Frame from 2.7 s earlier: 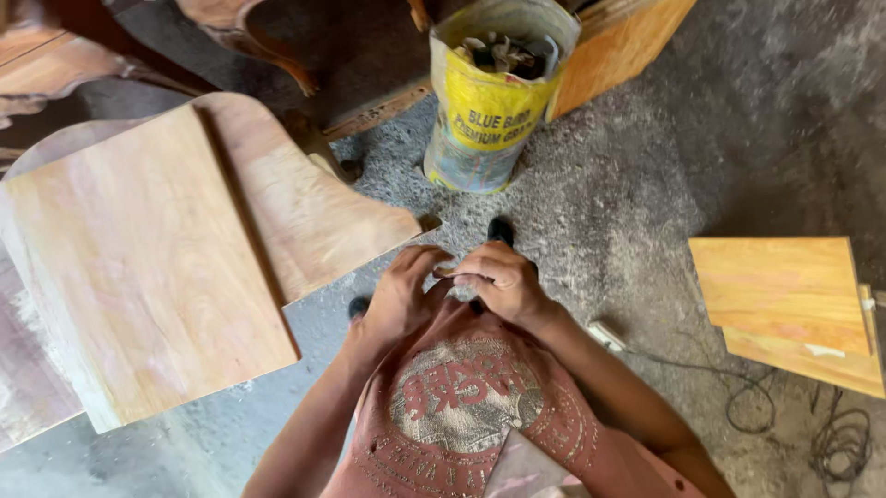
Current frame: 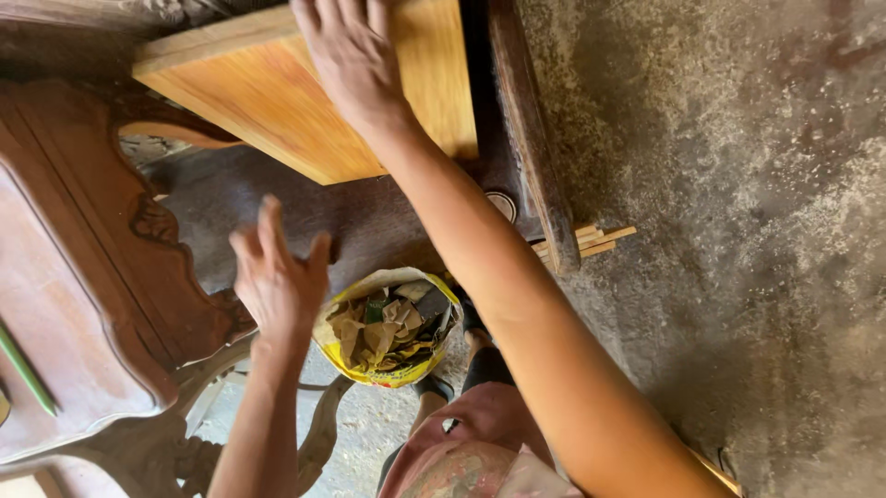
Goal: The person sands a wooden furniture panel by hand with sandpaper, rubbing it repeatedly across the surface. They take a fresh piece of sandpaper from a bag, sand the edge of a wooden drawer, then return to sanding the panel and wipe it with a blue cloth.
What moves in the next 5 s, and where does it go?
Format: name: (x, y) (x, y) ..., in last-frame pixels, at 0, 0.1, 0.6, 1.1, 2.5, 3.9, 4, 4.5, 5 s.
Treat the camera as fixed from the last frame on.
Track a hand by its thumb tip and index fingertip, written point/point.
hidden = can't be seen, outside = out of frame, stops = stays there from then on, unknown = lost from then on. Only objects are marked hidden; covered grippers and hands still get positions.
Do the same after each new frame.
pair of orange-yellow wooden boards: hidden (321, 103) (353, 153) (378, 193) (540, 274) stops
yellow printed sack: (388, 329) (388, 329) (388, 329) (388, 329) (403, 316) (416, 315) (412, 319) (410, 312) (397, 310)
left hand: (328, 241)/(273, 200) (312, 213)/(227, 164) unknown

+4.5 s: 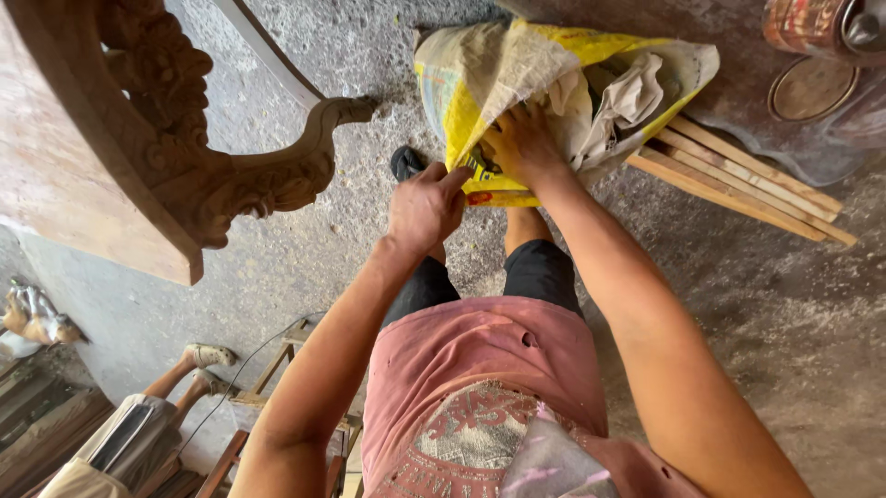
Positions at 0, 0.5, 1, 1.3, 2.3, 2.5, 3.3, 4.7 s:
reddish sandpaper piece: hidden (595, 139) (620, 150) (697, 151) (644, 166) (506, 210) (22, 310) hidden
left hand: (460, 193)/(469, 173) (533, 134)/(521, 101) (616, 142)/(623, 144) (563, 92)/(584, 89) (544, 134)/(564, 133) (482, 211)/(495, 206) outside outside
right hand: (485, 142)/(473, 118) (611, 152)/(611, 128) (639, 150)/(662, 144) (716, 133)/(736, 125) (630, 170)/(623, 141) (507, 238)/(509, 215) (51, 289)/(36, 276) outside

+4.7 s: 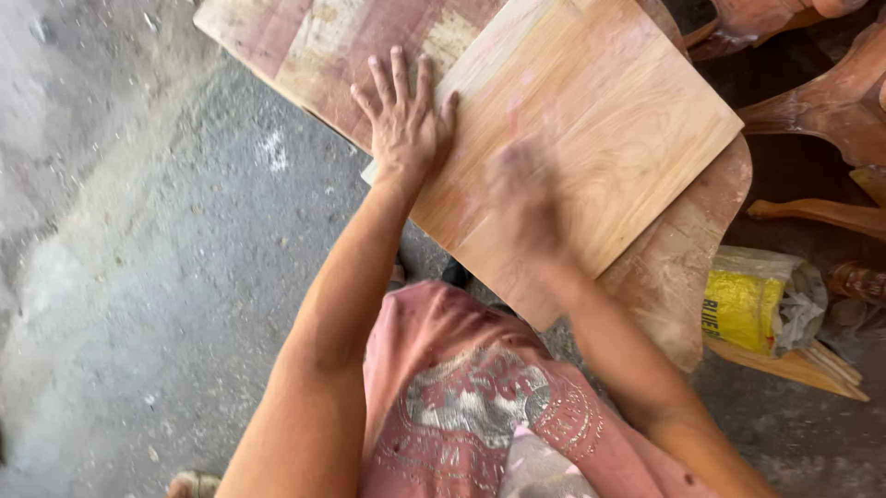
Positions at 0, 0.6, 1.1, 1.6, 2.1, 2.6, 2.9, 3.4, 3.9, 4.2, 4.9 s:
left hand: (455, 93)/(422, 54) (449, 98)/(414, 56) (449, 98)/(415, 60) (451, 96)/(417, 57) (447, 92)/(413, 53) (449, 92)/(413, 54) (450, 93)/(414, 55) (447, 90)/(413, 52) (449, 159)/(463, 108) (414, 205)/(446, 168) (379, 210)/(429, 201)
right hand: (511, 178)/(512, 147) (506, 174)/(507, 139) (516, 142)/(514, 109) (553, 103)/(548, 74) (566, 92)/(562, 66) (540, 134)/(528, 116) (538, 121)/(527, 105) (535, 105)/(532, 89) (484, 182)/(503, 160) (419, 218)/(445, 213) (329, 260)/(355, 267)

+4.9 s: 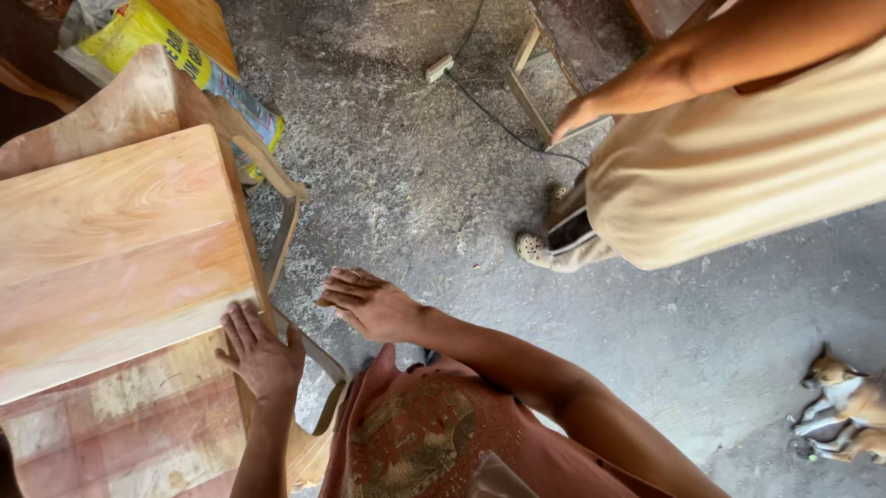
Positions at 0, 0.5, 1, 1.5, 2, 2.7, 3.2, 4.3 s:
pale square wooden panel: (111, 263) (111, 263) (132, 258) (168, 277) (130, 292) (130, 292) (130, 292) hidden
left hand: (292, 322)/(243, 301) (143, 314)/(79, 312) (79, 325)/outside (223, 373)/(215, 402) (154, 363)/(108, 361) (138, 359)/(103, 355) (132, 382)/(124, 373) (653, 254)/(648, 250)
right hand: (338, 313)/(325, 294) (284, 329)/(267, 312) (240, 335)/(224, 316) (226, 250)/(201, 245) (211, 266)/(190, 259) (246, 406)/(229, 380) (351, 358)/(339, 335) (795, 293)/(790, 273)

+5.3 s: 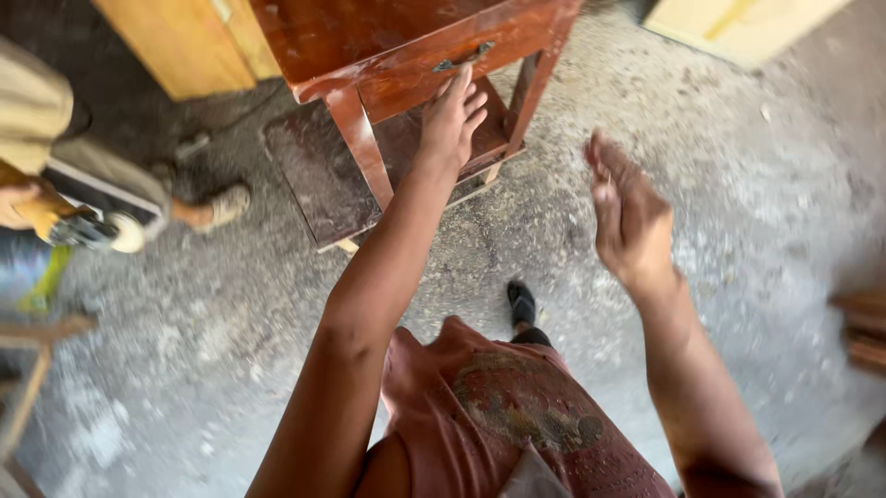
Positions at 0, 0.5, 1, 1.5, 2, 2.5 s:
red-brown wooden drawer: (457, 62) (463, 103) (468, 128) (452, 139) (491, 112) (508, 105)
left hand: (464, 62)/(467, 63) (472, 144)/(477, 144) (497, 209)/(502, 216) (460, 223)/(480, 223) (555, 153)/(508, 164) (578, 144)/(561, 149)
right hand: (602, 180)/(603, 146) outside outside outside unknown

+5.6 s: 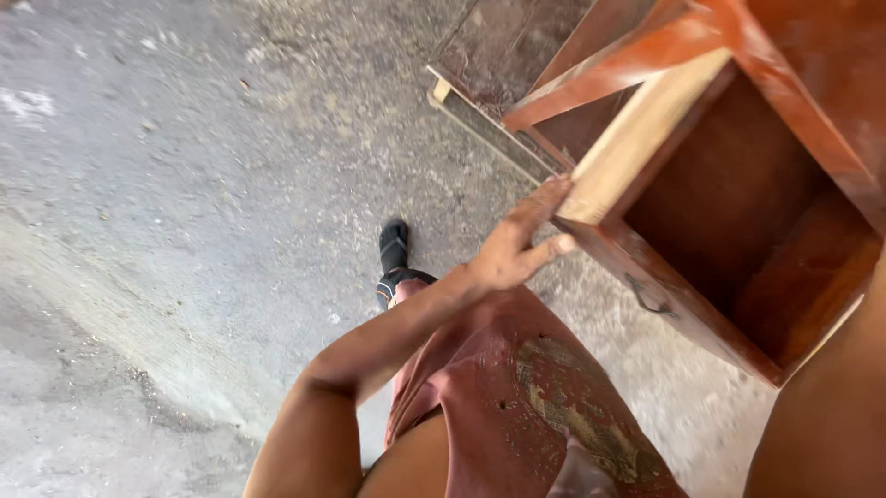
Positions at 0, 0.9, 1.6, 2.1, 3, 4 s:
reddish sandpaper piece: hidden hidden (698, 305) (746, 358) (187, 281) outside
left hand: (577, 247)/(567, 182) (570, 229)/(567, 190) (504, 252)/(498, 259) (474, 307)/(457, 327) (198, 288)/(199, 236) outside

